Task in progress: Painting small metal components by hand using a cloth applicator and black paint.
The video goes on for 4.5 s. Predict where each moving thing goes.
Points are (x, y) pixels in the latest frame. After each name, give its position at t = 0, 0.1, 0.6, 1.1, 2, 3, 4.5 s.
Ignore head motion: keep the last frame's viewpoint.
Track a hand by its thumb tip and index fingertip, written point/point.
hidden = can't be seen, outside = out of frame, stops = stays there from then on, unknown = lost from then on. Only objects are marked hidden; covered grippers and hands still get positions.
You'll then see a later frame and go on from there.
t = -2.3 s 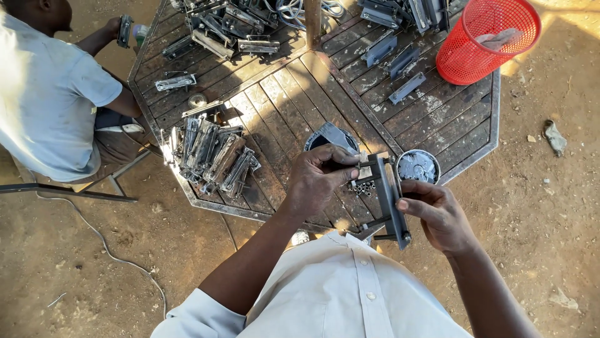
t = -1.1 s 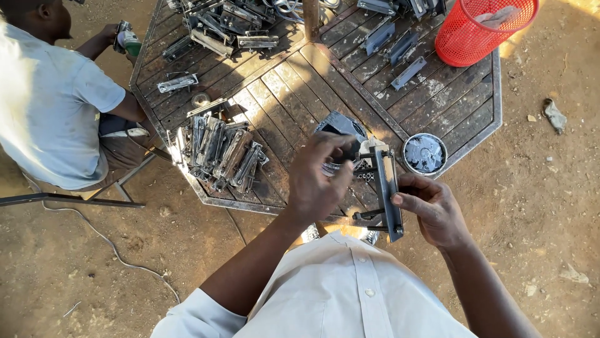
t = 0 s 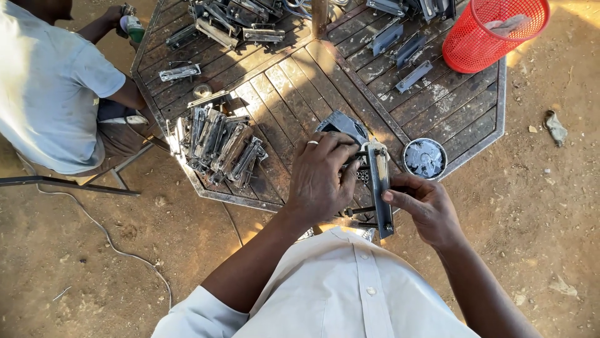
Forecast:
dark metal bracket with bolts: (379, 191) (383, 186) (388, 179) (392, 176) (442, 165) (475, 160) (411, 164)
left hand: (358, 164)/(357, 155) (359, 163)/(354, 158) (353, 161)/(363, 153) (367, 144)/(373, 136) (382, 168)/(382, 170) (395, 180)/(390, 182) (380, 179)/(377, 192)
right hand: (384, 192)/(380, 182) (389, 188)/(386, 179) (392, 182)/(392, 172) (395, 180)/(396, 168) (446, 167)/(446, 164) (484, 163)/(475, 160) (418, 166)/(415, 163)

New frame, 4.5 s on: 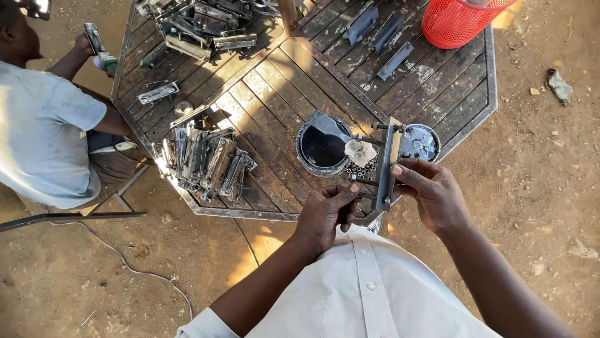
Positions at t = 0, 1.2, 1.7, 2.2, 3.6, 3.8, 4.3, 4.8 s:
dark metal bracket with bolts: (387, 165) (397, 158) (389, 151) (383, 151) (369, 128) (362, 127) (355, 110) (361, 83)
left hand: (358, 185)/(357, 198) (368, 193)/(375, 175) (366, 178)/(370, 168) (358, 176)/(357, 173) (348, 153)/(349, 148) (343, 148)/(344, 134) (336, 134)/(339, 125) (340, 102)/(328, 104)
right hand: (393, 168)/(392, 163) (408, 159)/(402, 160) (398, 151)/(394, 153) (391, 151)/(389, 153) (377, 124)/(375, 128) (370, 122)/(366, 128) (360, 106)/(359, 112) (364, 79)/(363, 89)

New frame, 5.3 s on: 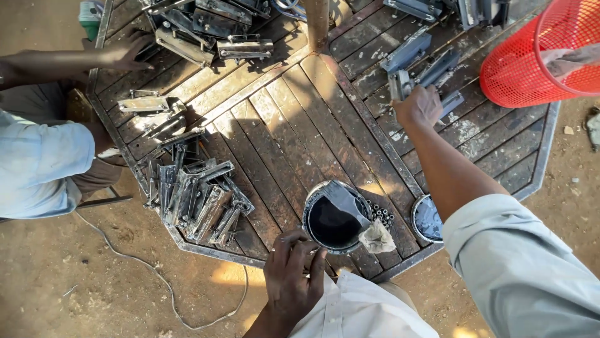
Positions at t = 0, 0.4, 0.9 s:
left hand: (322, 249)/(316, 246) (331, 247)/(326, 245) (335, 305)/(329, 301)
right hand: (393, 102)/(414, 98) (409, 114)/(430, 107) (382, 240)/(378, 231)

